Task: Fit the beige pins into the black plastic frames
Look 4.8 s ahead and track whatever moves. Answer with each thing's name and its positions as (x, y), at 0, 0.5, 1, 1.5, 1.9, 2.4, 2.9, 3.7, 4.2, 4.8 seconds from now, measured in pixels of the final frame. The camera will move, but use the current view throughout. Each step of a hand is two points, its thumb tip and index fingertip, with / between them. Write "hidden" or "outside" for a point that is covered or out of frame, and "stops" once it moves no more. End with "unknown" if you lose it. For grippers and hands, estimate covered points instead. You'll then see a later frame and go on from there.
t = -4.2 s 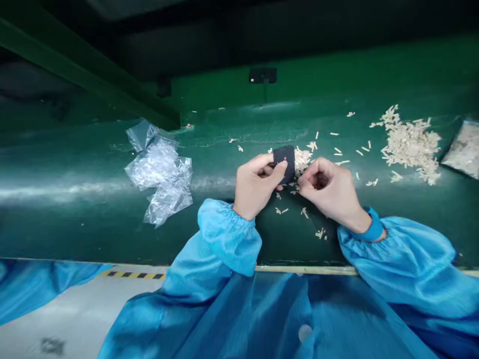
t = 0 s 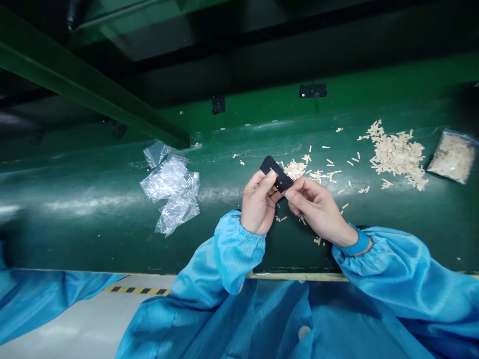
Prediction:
black plastic frame: (277, 174) (283, 178) (278, 177) (272, 176) (297, 107) (328, 98) stops
black plastic frame: (218, 105) (218, 105) (218, 105) (218, 105) (218, 105) (255, 143) (290, 179) (291, 198) (297, 202) (272, 191)
left hand: (276, 172)/(275, 173) (285, 177)/(283, 176) (280, 174)/(278, 176) (277, 171)/(274, 172) (261, 136)/(258, 133) (246, 104)/(245, 98) (287, 160)/(280, 160) (295, 173)/(290, 171) (298, 177)/(296, 175) (301, 181)/(291, 174)
right hand: (286, 193)/(292, 199) (296, 182)/(300, 192) (290, 191)/(295, 191) (284, 193)/(290, 192) (302, 140)/(304, 138) (334, 158)/(328, 155) (332, 235)/(329, 235) (332, 231)/(331, 235) (333, 227)/(324, 221) (304, 185)/(295, 189)

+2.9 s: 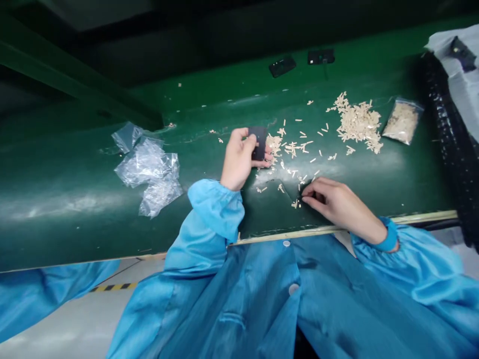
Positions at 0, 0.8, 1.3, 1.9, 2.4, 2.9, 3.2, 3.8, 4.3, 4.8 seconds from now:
black plastic frame: (257, 143) (263, 156) (268, 159) (245, 145) (250, 147) (246, 145) (249, 146) (248, 146) (247, 147) (242, 145)
left hand: (260, 132)/(255, 134) (269, 144)/(265, 144) (272, 148)/(270, 148) (272, 148)/(265, 145) (271, 155)/(261, 145) (270, 150)/(260, 146) (269, 151)/(260, 144) (269, 151)/(259, 144) (270, 152)/(259, 147) (260, 148)/(252, 141)
right hand: (305, 198)/(303, 199) (305, 195)/(305, 199) (305, 190)/(298, 187) (276, 153)/(268, 157) (271, 162)/(276, 163) (270, 152)/(275, 154) (269, 155)/(275, 155) (271, 154)/(277, 155) (272, 158)/(276, 156) (275, 156)/(277, 155)

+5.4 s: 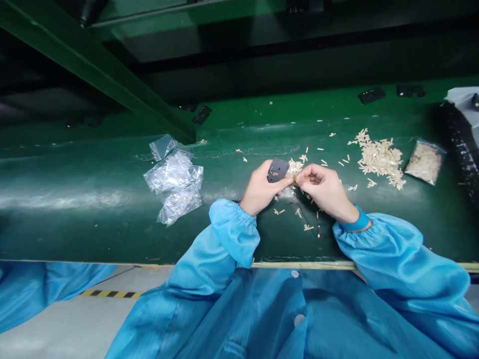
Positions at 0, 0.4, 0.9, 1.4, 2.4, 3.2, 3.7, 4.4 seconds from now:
left hand: (294, 180)/(286, 170) (288, 177)/(283, 168) (284, 174)/(274, 164) (292, 190)/(279, 165) (277, 165)/(276, 160) (288, 173)/(286, 170) stops
right hand: (296, 182)/(298, 182) (294, 184)/(289, 182) (307, 170)/(303, 170) (298, 180)/(298, 183) (296, 182)/(299, 183) (298, 189)/(302, 189) stops

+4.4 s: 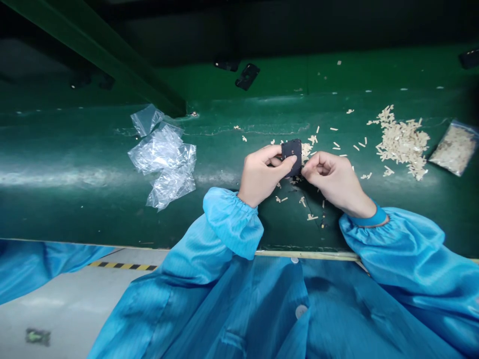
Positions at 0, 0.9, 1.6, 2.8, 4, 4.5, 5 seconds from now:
right hand: (303, 175)/(307, 175) (300, 174)/(305, 173) (301, 171)/(307, 173) (301, 171)/(306, 172) (304, 170)/(309, 176) (307, 166)/(309, 171) (307, 167)/(310, 176)

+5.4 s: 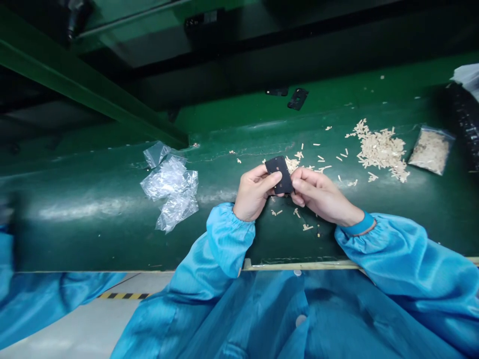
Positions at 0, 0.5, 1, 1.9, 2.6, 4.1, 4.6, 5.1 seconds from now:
black plastic frame: (279, 175) (274, 168) (281, 172) (286, 175) (283, 173) (271, 115) (282, 111) (297, 107)
black plastic frame: (278, 91) (278, 91) (278, 91) (278, 91) (278, 91) (278, 91) (353, 64) (342, 120)
left hand: (284, 173)/(283, 171) (277, 169)/(268, 165) (284, 173)/(269, 170) (288, 176)/(275, 173) (285, 174)/(275, 173) (270, 115)/(265, 111) (328, 85)/(333, 82) (299, 130)/(293, 117)
right hand: (294, 180)/(296, 189) (302, 167)/(302, 174) (302, 171)/(307, 180) (305, 166)/(307, 177) (296, 182)/(299, 176) (305, 164)/(303, 163) (316, 154)/(312, 157) (343, 141)/(342, 146)

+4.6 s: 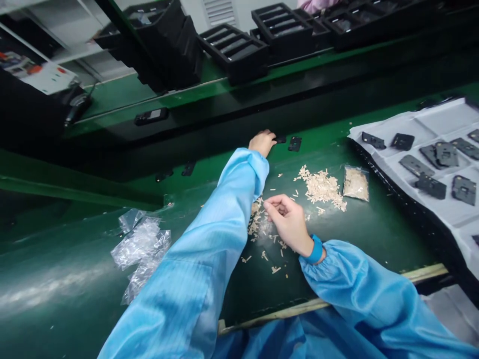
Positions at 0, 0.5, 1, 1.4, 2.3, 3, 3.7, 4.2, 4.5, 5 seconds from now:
black plastic frame: (238, 176) (252, 174) stops
black plastic frame: (279, 140) (237, 219) (186, 290) (193, 279) (214, 253) (216, 248) (207, 250) stops
left hand: (276, 143)/(279, 141) (251, 188)/(246, 177) (233, 214)/(235, 211) (236, 216)/(242, 213) (257, 230)/(250, 225) (251, 225)/(249, 220) (240, 220)/(240, 216) (254, 228)/(250, 218) stops
right hand: (265, 205)/(265, 206) (277, 196)/(281, 198) (290, 248)/(288, 249) (281, 271)/(279, 270) (257, 230)/(259, 232) (257, 228)/(258, 228) (262, 224)/(260, 224) (260, 229)/(261, 230) (258, 227)/(255, 223) (259, 225)/(256, 228)

